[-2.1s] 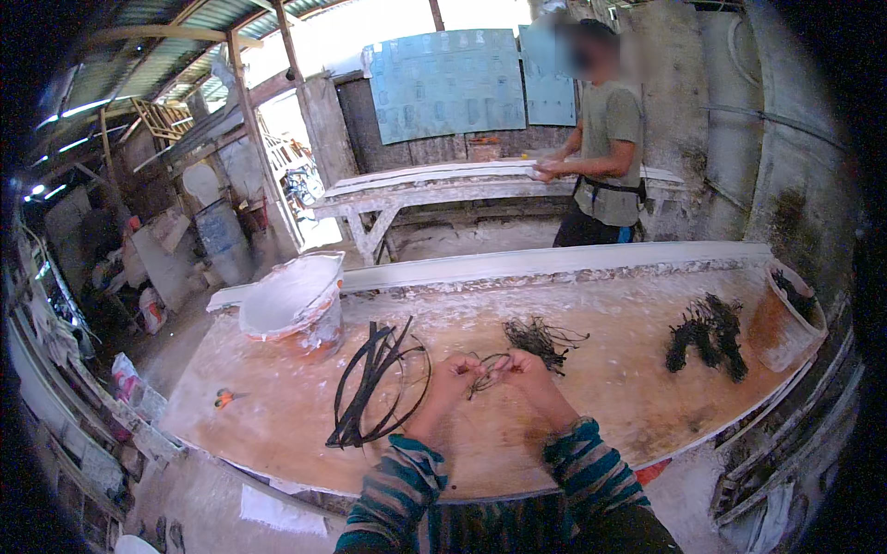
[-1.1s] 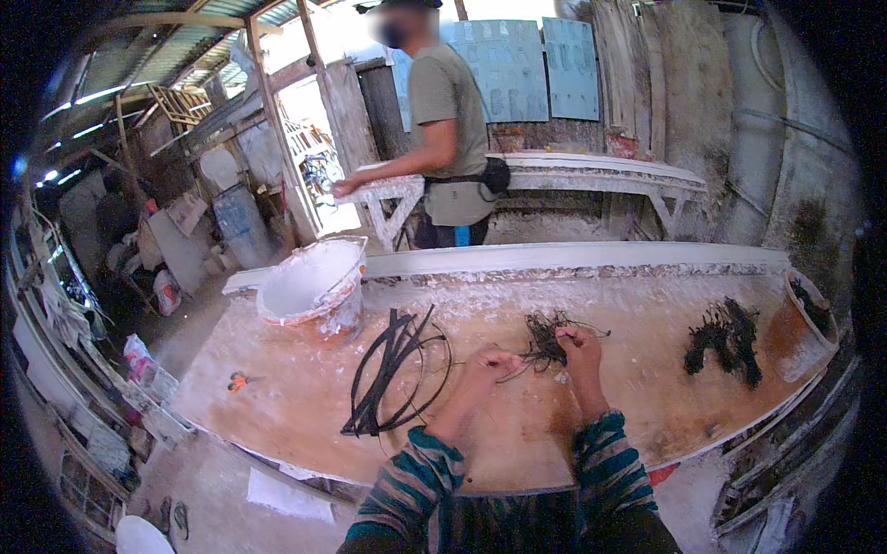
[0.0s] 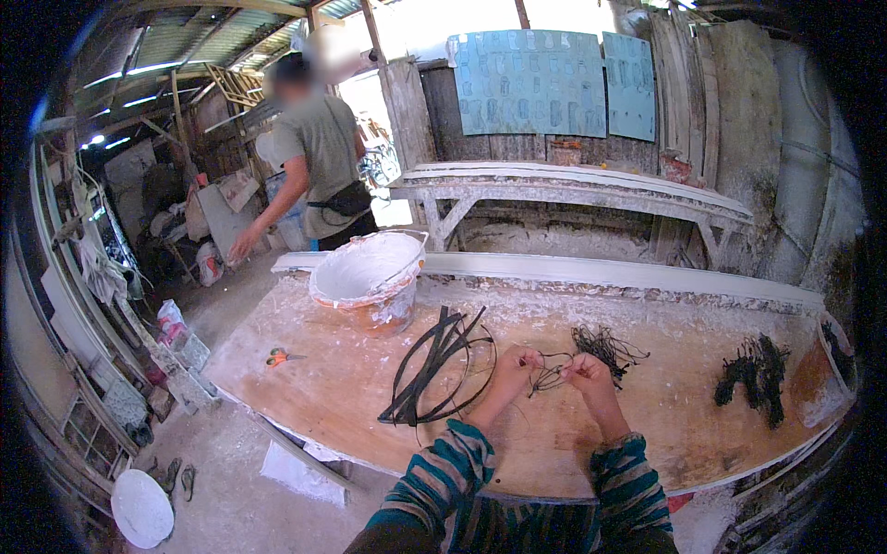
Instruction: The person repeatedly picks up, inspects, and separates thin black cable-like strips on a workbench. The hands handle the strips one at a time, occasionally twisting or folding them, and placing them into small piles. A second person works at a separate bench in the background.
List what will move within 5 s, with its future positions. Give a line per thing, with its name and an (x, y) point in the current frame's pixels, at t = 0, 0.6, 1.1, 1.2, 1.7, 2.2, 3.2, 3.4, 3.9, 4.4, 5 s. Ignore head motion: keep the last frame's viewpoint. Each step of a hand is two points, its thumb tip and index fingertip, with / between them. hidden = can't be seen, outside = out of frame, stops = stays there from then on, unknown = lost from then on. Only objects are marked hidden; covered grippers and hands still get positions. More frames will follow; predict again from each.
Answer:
thin black looped string: (549, 373) (549, 374) (561, 368) (558, 374) (530, 372) (563, 370) (546, 371) (539, 373) (546, 374) stops
flat black plastic strip: (488, 379) (488, 379) (488, 379) (488, 379) (488, 379) (488, 379) (488, 379) (488, 379) (488, 379) (487, 376) (544, 367)
left hand: (538, 360)/(537, 358) (584, 409)/(580, 407) (567, 385)/(567, 386) (550, 369)/(551, 367) (522, 348)/(516, 349) (556, 377)/(555, 375) (515, 344)/(516, 344) (505, 342)/(503, 340) (495, 361)/(488, 353) (491, 370)/(487, 368) (531, 349)/(531, 350)
right hand: (563, 374)/(571, 373) (587, 359)/(591, 357) (599, 351)/(598, 347) (596, 353)/(595, 350) (533, 410)/(531, 401) (571, 372)/(574, 368) (570, 369)/(572, 367) (545, 389)/(546, 387) (573, 368)/(575, 371) (585, 364)/(590, 354) (558, 371)/(551, 369)

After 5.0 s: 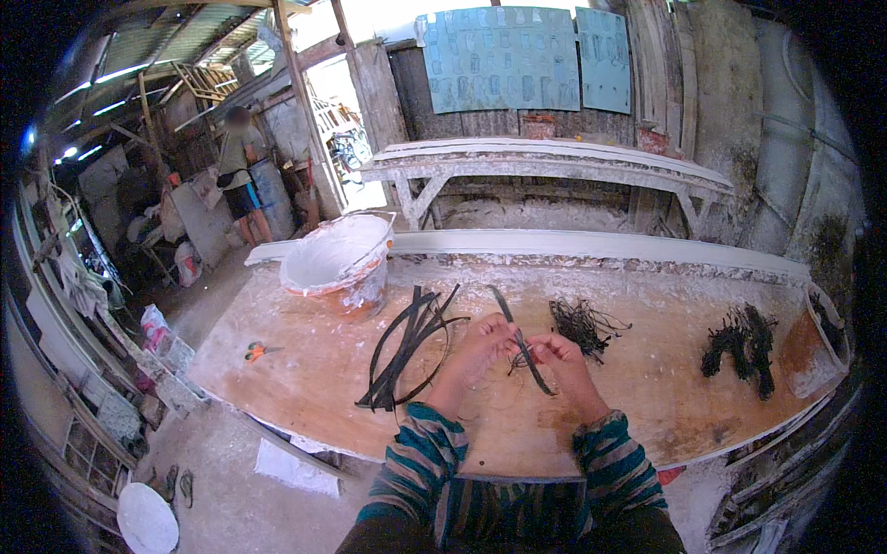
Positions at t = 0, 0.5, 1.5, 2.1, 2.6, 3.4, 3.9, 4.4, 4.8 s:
left hand: (508, 325)/(509, 326) (521, 335)/(519, 332) (530, 344)/(532, 338) (523, 332)/(530, 334) (524, 334)/(530, 334) (526, 337)/(531, 331) (532, 346)/(538, 339) (531, 344)/(536, 339) (527, 335)/(530, 342)

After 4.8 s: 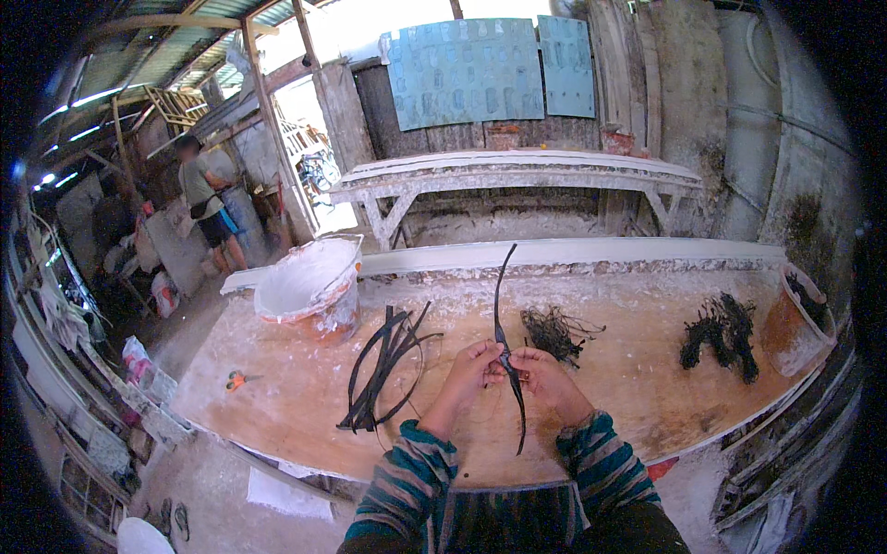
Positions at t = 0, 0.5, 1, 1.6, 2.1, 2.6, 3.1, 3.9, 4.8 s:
flat black plastic strip: (504, 355) (507, 356) (509, 359) (511, 355) (515, 352) (518, 350) (507, 353) (514, 362) (509, 376)
left hand: (498, 347)/(502, 353) (502, 350)/(502, 356) (508, 360)/(508, 355) (507, 358)/(504, 357) (510, 362)/(510, 360) (510, 360)/(507, 359) (506, 353)/(504, 353) (508, 358)/(500, 363) (498, 347)/(494, 356)

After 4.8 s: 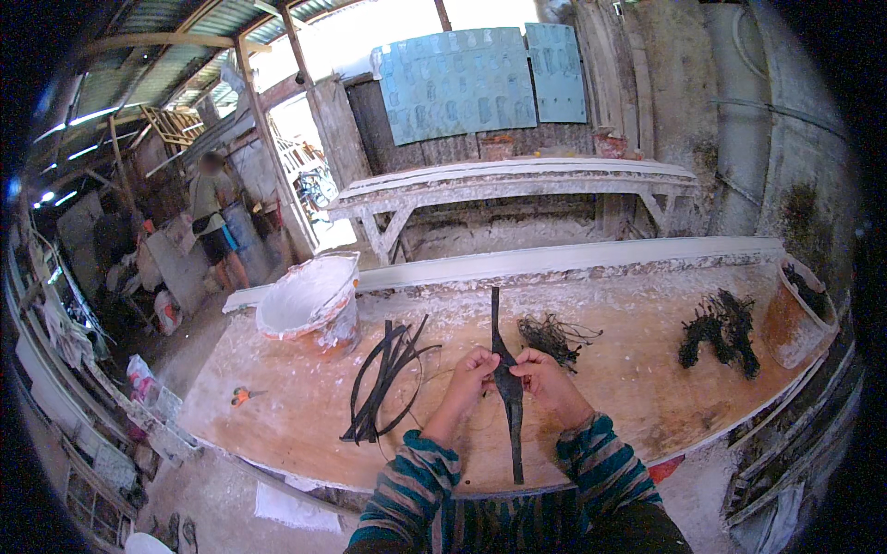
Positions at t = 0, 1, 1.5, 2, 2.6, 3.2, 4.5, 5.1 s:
flat black plastic strip: (509, 384) (509, 396) (500, 399) (514, 406) (525, 413) (514, 422) (510, 429) (524, 430)
right hand: (512, 367)/(518, 364) (521, 360)/(527, 358) (507, 374)/(510, 365) (512, 362)/(515, 363) (521, 357)/(523, 357) (520, 357)/(524, 359) (529, 347)/(531, 355) (516, 357)/(520, 368)

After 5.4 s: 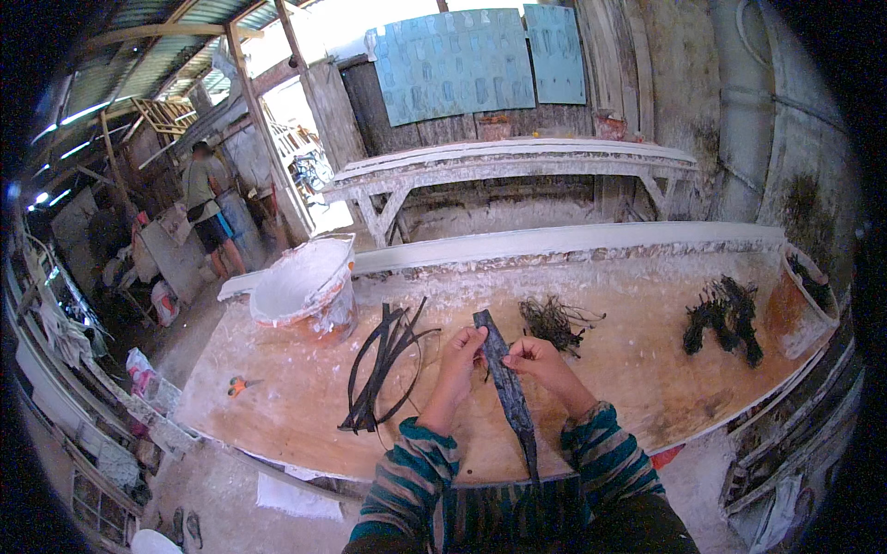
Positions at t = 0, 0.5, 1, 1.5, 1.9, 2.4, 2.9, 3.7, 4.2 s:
flat black plastic strip: (516, 407) (517, 388) (513, 368) (500, 350) (513, 336) (500, 326) (505, 323) (507, 319) (492, 316)
left hand: (485, 330)/(483, 344) (502, 341)/(502, 352) (507, 347)/(499, 359) (492, 333)/(488, 345) (511, 351)/(503, 360) (497, 336)/(494, 345) (503, 345)/(499, 351) (504, 347)/(502, 344) (492, 333)/(487, 347)
right hand: (506, 360)/(513, 361) (524, 338)/(527, 345) (518, 341)/(525, 352) (504, 361)/(512, 362) (520, 340)/(525, 346) (509, 351)/(513, 356) (517, 342)/(520, 349) (511, 347)/(518, 349) (508, 354)/(512, 355)

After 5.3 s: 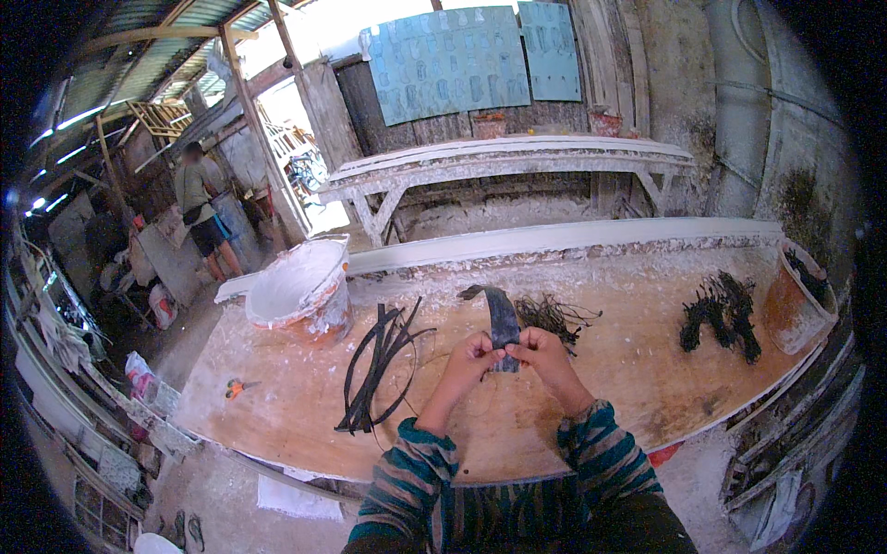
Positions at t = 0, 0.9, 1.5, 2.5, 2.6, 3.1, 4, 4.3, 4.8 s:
flat black plastic strip: (500, 307) (487, 309) (498, 315) (504, 320) (504, 320) (495, 310) (361, 293) (356, 303) (356, 307)
left hand: (503, 352)/(488, 357) (494, 343)/(491, 343) (506, 349)/(504, 350) (505, 357)/(510, 350) (505, 357)/(510, 351) (497, 346)/(502, 341) (362, 319)/(348, 297) (359, 319)/(347, 305) (363, 320)/(349, 306)
right hand: (510, 348)/(520, 351) (501, 361)/(508, 362) (511, 350)/(517, 355) (509, 359)/(518, 358) (509, 359)/(518, 358) (506, 354)/(509, 350) (566, 328)/(572, 331) (569, 325)/(576, 330) (593, 317)/(598, 323)

